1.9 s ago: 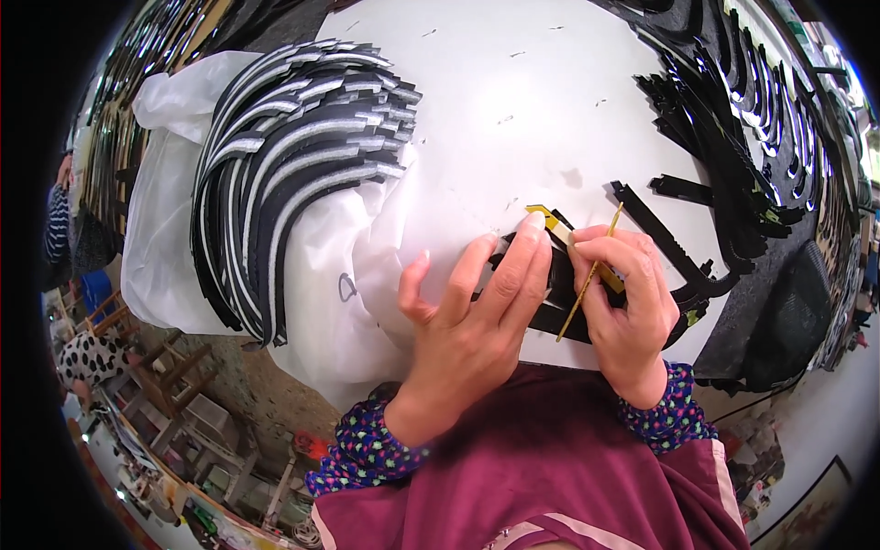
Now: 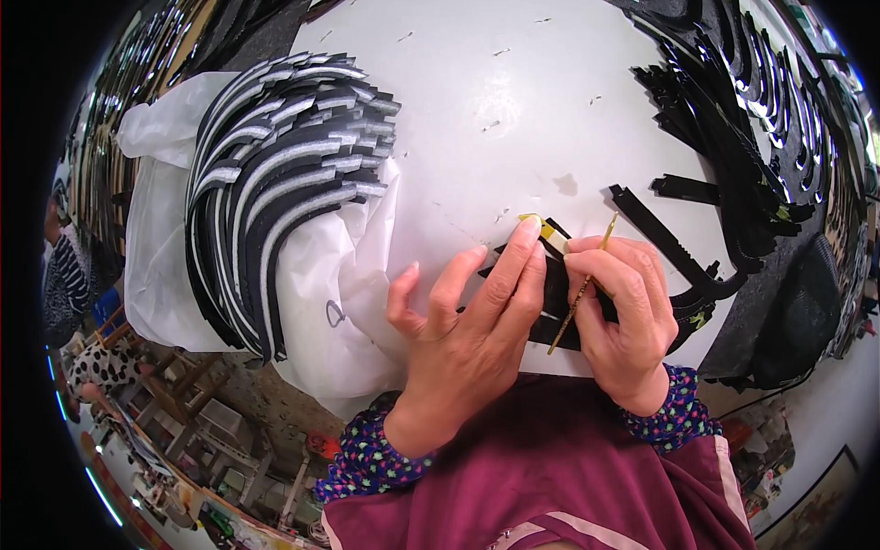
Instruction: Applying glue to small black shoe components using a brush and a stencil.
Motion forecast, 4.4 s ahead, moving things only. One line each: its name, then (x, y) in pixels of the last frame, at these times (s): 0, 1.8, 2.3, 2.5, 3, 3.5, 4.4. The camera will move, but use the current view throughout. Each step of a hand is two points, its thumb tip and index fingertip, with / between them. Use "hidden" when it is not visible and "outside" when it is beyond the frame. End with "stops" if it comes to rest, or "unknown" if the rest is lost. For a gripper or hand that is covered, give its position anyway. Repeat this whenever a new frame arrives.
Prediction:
yellow stencil strip: hidden (572, 249) (563, 230) (562, 229) (559, 226) (551, 220) (595, 232)
thin yellow-handled brush: hidden (648, 250) (627, 235) (626, 238) (624, 240) (618, 221) (634, 272)

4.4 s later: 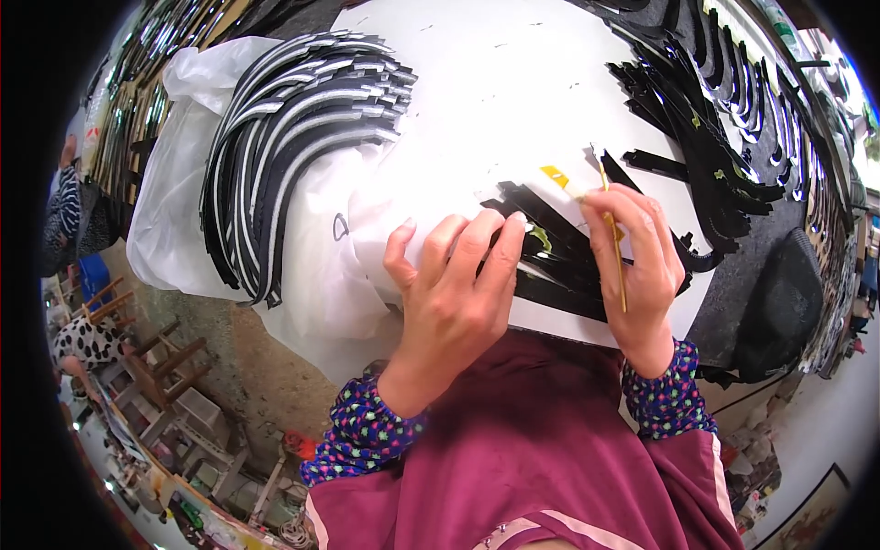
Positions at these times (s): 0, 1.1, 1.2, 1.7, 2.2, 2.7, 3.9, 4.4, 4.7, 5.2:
yellow stencil strip: (577, 195) (534, 214) (536, 215) (536, 217) (537, 216) (536, 216) (537, 218) stops
thin yellow-handled brush: (613, 231) (572, 256) (573, 258) (569, 262) (570, 262) (570, 264) (575, 264) (576, 276) stops
curved black shoe strip: (557, 227) (555, 191) stops
curved black shoe strip: hidden (538, 240) (538, 238) (542, 214) stops
left hand: (500, 258)/(515, 221) (502, 273)/(509, 229) (503, 272)/(510, 232) (498, 268)/(513, 231) (503, 272)/(511, 239) unknown
right hand: (589, 214)/(598, 193) (555, 237)/(551, 215) (556, 240)/(552, 217) (557, 242)/(550, 222) (555, 245)/(549, 222) (553, 244)/(550, 221) (561, 246)/(556, 225) (561, 264)/(560, 239) (564, 261)/(561, 238) (563, 252)/(562, 236)

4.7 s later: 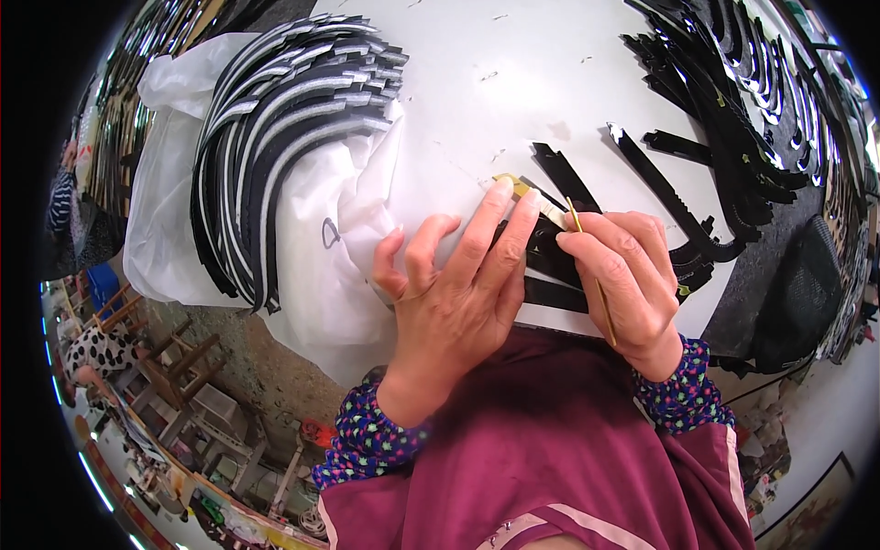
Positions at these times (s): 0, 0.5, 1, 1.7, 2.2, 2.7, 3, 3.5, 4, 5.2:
yellow stencil strip: (551, 210) (551, 211) (551, 211) (549, 212) (552, 212) (554, 213) (554, 211) (555, 211) (555, 211) (540, 187)
thin yellow-handled brush: (593, 269) (595, 268) (597, 267) (594, 269) (598, 268) (598, 266) (600, 265) (601, 264) (600, 264) (600, 187)
right hand: (577, 253)/(574, 229) (576, 243)/(575, 227) (573, 240)/(574, 225) (576, 244)/(573, 224) (576, 244)/(576, 225) (577, 237)/(576, 223) (581, 238)/(578, 222) (579, 238)/(576, 222) (579, 237)/(576, 223) (550, 174)/(545, 169)

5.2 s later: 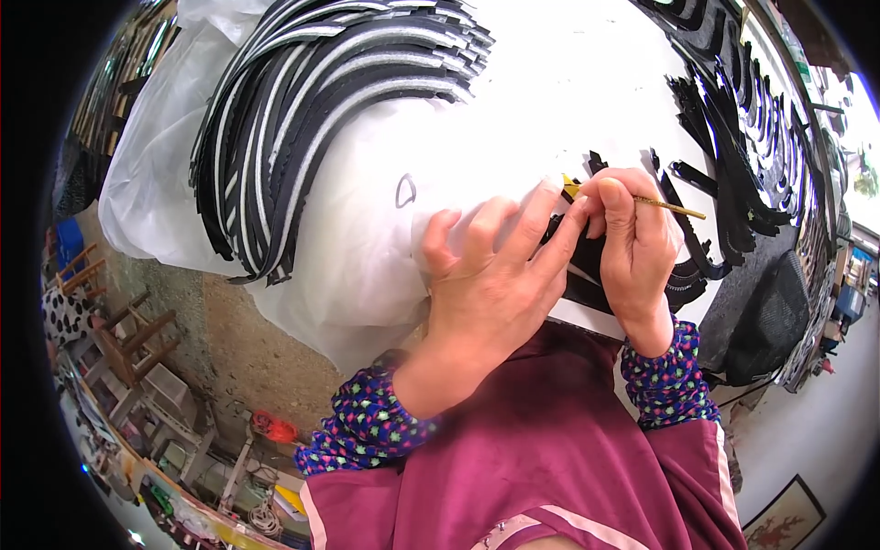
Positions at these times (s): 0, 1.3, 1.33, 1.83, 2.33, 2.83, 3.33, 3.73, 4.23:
yellow stencil strip: (577, 191) (613, 161) (613, 161) (632, 165) (651, 160) (617, 204) (575, 189) (581, 179) (632, 168)
thin yellow-handled brush: (639, 199) (634, 202) (634, 202) (648, 196) (679, 204) (657, 248) (626, 226) (633, 222) (671, 209)
curved black shoe strip: hidden (588, 211) (588, 211) (609, 198) (629, 179) (604, 173) stops
curved black shoe strip: hidden (575, 232) (575, 232) (606, 225) (617, 223) (587, 199) (586, 179) stops
curved black shoe strip: hidden (583, 261) (583, 261) (583, 261) (583, 261) (575, 247) (561, 254) (567, 239) (598, 252)
left hand: (543, 249)/(569, 211) (527, 253)/(526, 229) (528, 252)/(527, 228) (559, 230)/(602, 192) (574, 224)/(622, 189) (554, 247)/(588, 207) (539, 261)/(570, 236) (542, 271)/(566, 235) (558, 254)/(595, 217)
right hand: (599, 180)/(591, 176) (620, 187)/(627, 164) (619, 187)/(626, 162) (635, 175)/(646, 155) (660, 177)/(669, 162) (633, 221)/(643, 205) (599, 205)/(606, 189) (605, 193)/(610, 173) (644, 186)/(644, 169)

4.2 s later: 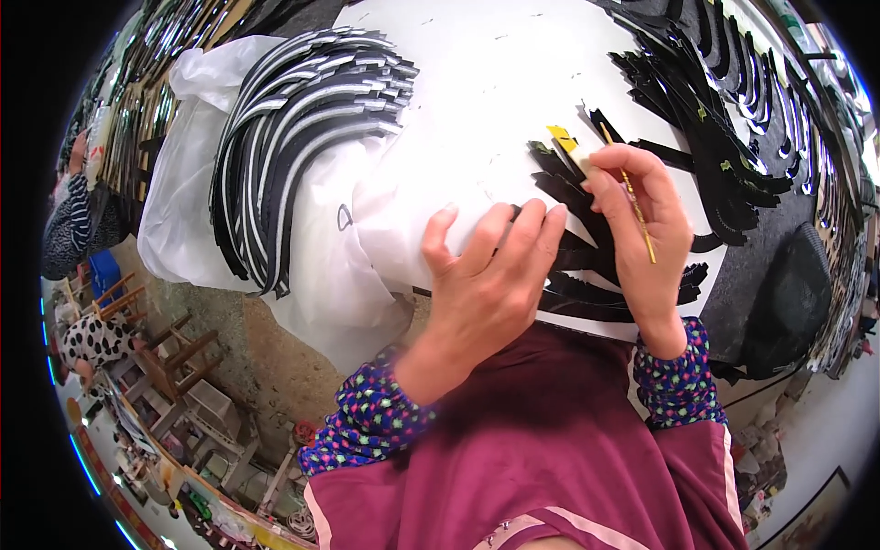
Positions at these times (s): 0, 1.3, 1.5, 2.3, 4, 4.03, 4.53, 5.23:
yellow stencil strip: (580, 158) (542, 209) (543, 210) (546, 208) (560, 214) stops
thin yellow-handled brush: (630, 192) (590, 244) (589, 244) (590, 240) (612, 255) (611, 254) (607, 208) (604, 176)
curved black shoe strip: (558, 169) (558, 169) (558, 169) (558, 169) (558, 169) (558, 169) (558, 169) (594, 164)
curved black shoe strip: (577, 247) (548, 236) (547, 236) (560, 227) stops
left hand: (527, 254)/(555, 213) (507, 263)/(521, 220) (508, 266)/(516, 224) (508, 266)/(521, 241) (500, 263)/(530, 222) (498, 264)/(532, 222) (491, 268)/(540, 220) (496, 268)/(541, 221)
right hand: (596, 174)/(593, 157) (567, 230)/(558, 202) (572, 238)/(559, 202) (575, 233)/(558, 199) (586, 239)/(590, 213) (586, 240)/(590, 213) (576, 196)/(579, 169) (581, 169)/(579, 140)

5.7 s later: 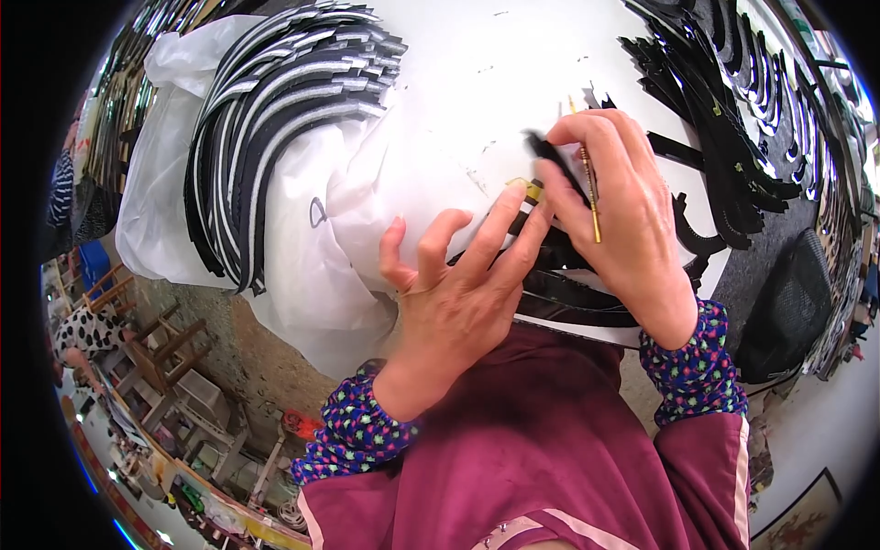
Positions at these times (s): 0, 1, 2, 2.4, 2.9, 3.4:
yellow stencil strip: (542, 194) (572, 215) (548, 196) (545, 194) (545, 195) (566, 209)
thin yellow-handled brush: (586, 169) (625, 243) (625, 199) (608, 193) (607, 196) (620, 248)
right hand: (555, 167)/(563, 135) (597, 238)/(594, 210) (581, 191)/(559, 191) (563, 185)/(550, 181) (560, 189)/(550, 184) (581, 219)/(585, 201)

